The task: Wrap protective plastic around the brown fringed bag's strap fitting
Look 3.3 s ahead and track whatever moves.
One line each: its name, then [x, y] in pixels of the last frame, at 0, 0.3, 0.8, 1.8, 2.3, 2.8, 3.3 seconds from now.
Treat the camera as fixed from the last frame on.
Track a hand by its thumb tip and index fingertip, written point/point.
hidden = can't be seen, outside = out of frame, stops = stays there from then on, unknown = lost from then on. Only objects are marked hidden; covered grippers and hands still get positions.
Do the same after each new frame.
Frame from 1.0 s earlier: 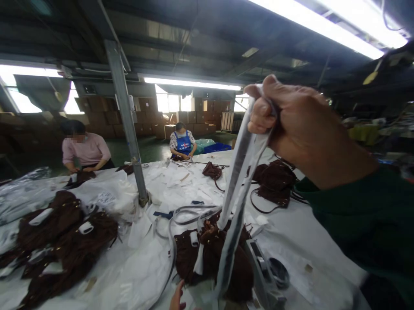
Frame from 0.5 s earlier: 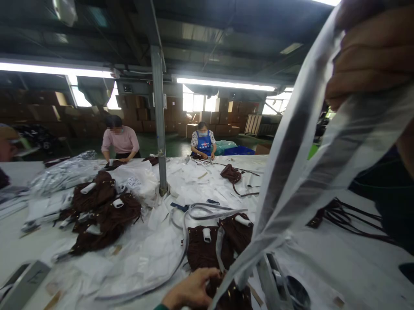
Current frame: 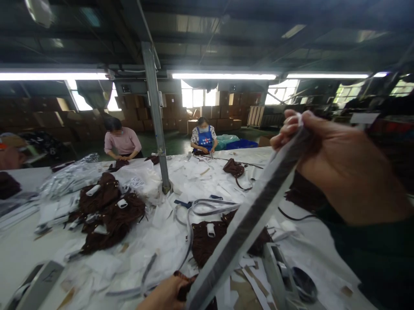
plastic-sleeved bag strap: [249, 215] [241, 242] [226, 238] [152, 272] [124, 285] [163, 253] [190, 295]
brown fringed bag: [217, 305] outside outside stops
right hand: [301, 122]/[285, 119] [265, 182]/[266, 179] [245, 201]/[246, 200] [255, 260]/[251, 274] [218, 258]/[219, 270] [232, 237]/[232, 258] [210, 257]/[202, 261]

